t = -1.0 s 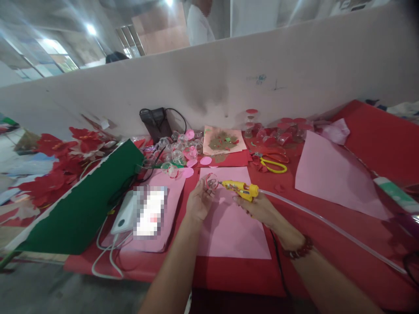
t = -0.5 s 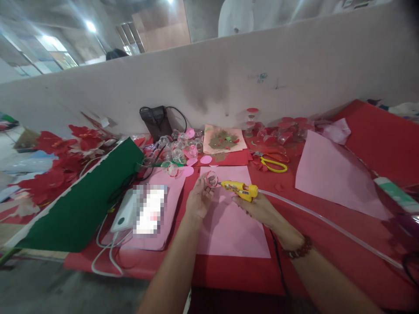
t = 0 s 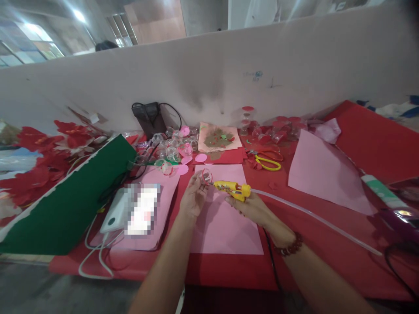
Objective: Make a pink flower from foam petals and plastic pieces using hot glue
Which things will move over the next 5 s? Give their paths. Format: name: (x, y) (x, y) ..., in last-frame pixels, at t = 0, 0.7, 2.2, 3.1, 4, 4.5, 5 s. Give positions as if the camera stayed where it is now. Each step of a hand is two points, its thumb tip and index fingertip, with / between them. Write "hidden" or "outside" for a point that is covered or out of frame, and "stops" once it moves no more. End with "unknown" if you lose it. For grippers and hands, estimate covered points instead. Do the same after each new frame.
yellow hot glue gun: (237, 190) (239, 190) (243, 186) (243, 185) (283, 191) (288, 196) (293, 201)
clear round plastic piece: (206, 178) (207, 179) (214, 182) (213, 182) (187, 183) (191, 184) (193, 184)
left hand: (201, 178)/(199, 173) (204, 178)/(201, 173) (210, 182)/(211, 177) (204, 179)/(208, 176) (182, 181)/(188, 176) (185, 181)/(190, 176) (185, 180)/(191, 176)
right hand: (227, 198)/(226, 197) (227, 199)/(225, 194) (230, 192)/(229, 190) (231, 193)/(231, 191) (269, 201)/(270, 203) unknown

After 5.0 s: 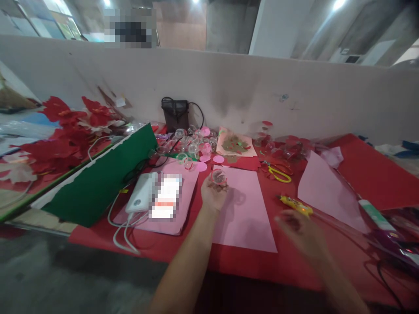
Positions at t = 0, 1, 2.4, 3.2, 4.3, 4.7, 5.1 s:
clear round plastic piece: (219, 179) (190, 240) (203, 231) (194, 225) (198, 210) (235, 219) (237, 218)
pink foam circle: (201, 167) (201, 167) (201, 167) (201, 167) (214, 171) (239, 208) (240, 207)
left hand: (212, 175)/(218, 172) (181, 234)/(188, 231) (204, 227)/(204, 215) (189, 226)/(188, 216) (191, 212)/(191, 202) (234, 213)/(228, 201) (237, 212)/(231, 200)
right hand: (279, 218)/(279, 216) (228, 244)/(227, 244) (223, 237)/(217, 236) (225, 243)/(214, 225) (218, 175)/(218, 178) (256, 226)/(244, 216) (253, 227)/(240, 214)

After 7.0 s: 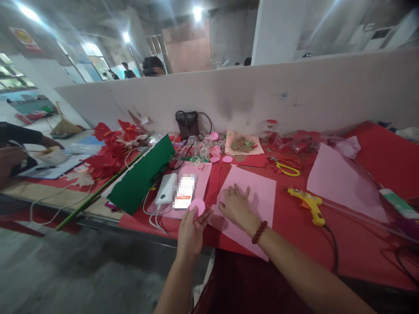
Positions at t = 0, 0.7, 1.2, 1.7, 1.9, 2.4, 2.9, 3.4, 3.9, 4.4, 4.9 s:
clear round plastic piece: (197, 214) (195, 212) (196, 213) (221, 206) (238, 196) (245, 178) (246, 179) (246, 176) (246, 176) (246, 179) (245, 182)
pink foam circle: (197, 207) (193, 205) (195, 205) (223, 199) (243, 189) (250, 168) (252, 168) (252, 172) (252, 171) (250, 170) (247, 172)
pink foam sheet: (247, 208) (250, 202) (240, 200) (242, 203) stops
left hand: (199, 208)/(197, 206) (197, 206)/(196, 206) (198, 206)/(197, 207) (224, 198)/(222, 194) (241, 189)/(239, 184) (244, 173)/(244, 169) (245, 174)/(244, 169) (246, 174)/(248, 175) (245, 174)/(248, 172) (248, 175)/(248, 170) (249, 178)/(246, 174)
right hand: (221, 202)/(222, 193) (225, 204)/(224, 190) (219, 206)/(217, 188) (236, 192)/(233, 197) (243, 190)/(241, 187) (251, 174)/(249, 172) (251, 174)/(250, 174) (250, 175)/(249, 180) (251, 175)/(248, 174) (252, 175)/(247, 174) (252, 181)/(250, 177)

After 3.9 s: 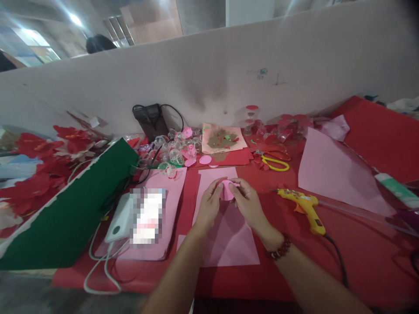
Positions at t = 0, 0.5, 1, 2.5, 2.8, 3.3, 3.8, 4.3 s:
clear round plastic piece: (225, 188) (224, 193) (224, 195) (221, 192) (221, 193) (221, 192) (219, 190) (213, 182)
left hand: (223, 185)/(227, 180) (227, 188)/(226, 178) (229, 190)/(226, 183) (221, 185)/(222, 187) (231, 190)/(226, 182) (233, 198)/(228, 180) (224, 190)/(223, 182) (203, 178)/(209, 174)
right hand: (231, 186)/(228, 183) (232, 185)/(226, 183) (233, 192)/(231, 186) (226, 188)/(228, 193) (232, 185)/(233, 190) (232, 184)/(234, 189) (232, 185)/(233, 190) (228, 192)/(225, 187)

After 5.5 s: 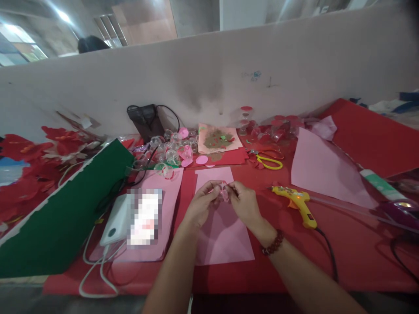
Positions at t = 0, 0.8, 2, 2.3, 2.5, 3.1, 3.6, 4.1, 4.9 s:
clear round plastic piece: (222, 190) (222, 191) (217, 191) (213, 190) (211, 192) (210, 197) (214, 191) stops
left hand: (220, 188)/(223, 185) (226, 193)/(225, 186) (212, 183)/(216, 186) (210, 181)/(213, 190) (210, 181)/(213, 192) (212, 185)/(211, 195) (211, 179)/(217, 187) (211, 180)/(215, 190) (209, 179)/(215, 191)
right hand: (227, 187)/(226, 192) (230, 191)/(227, 196) (228, 194)/(225, 195) (226, 195)/(225, 197) (225, 199)/(224, 200) (234, 188)/(233, 190) (223, 193)/(220, 192) (226, 195)/(221, 197) (222, 195)/(219, 196)

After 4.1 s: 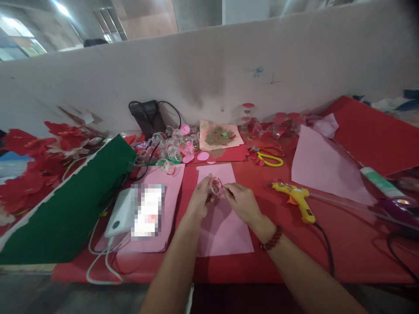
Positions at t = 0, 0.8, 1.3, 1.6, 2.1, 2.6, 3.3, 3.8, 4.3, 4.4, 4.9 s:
left hand: (212, 175)/(216, 186) (210, 175)/(215, 186) (214, 178)/(219, 187) (213, 178)/(216, 188) (212, 176)/(216, 187) (213, 177)/(217, 189) (212, 176)/(221, 176) (223, 189)/(221, 173) (217, 184)/(221, 178) (216, 183)/(220, 177) (220, 185)/(220, 173)
right hand: (226, 190)/(221, 192) (223, 190)/(220, 191) (226, 192)/(222, 196) (227, 190)/(223, 192) (225, 189)/(220, 191) (225, 191)/(223, 194) (230, 186)/(228, 189) (230, 187)/(228, 189) (232, 186)/(228, 188) (231, 185)/(227, 186) (227, 186)/(226, 182)

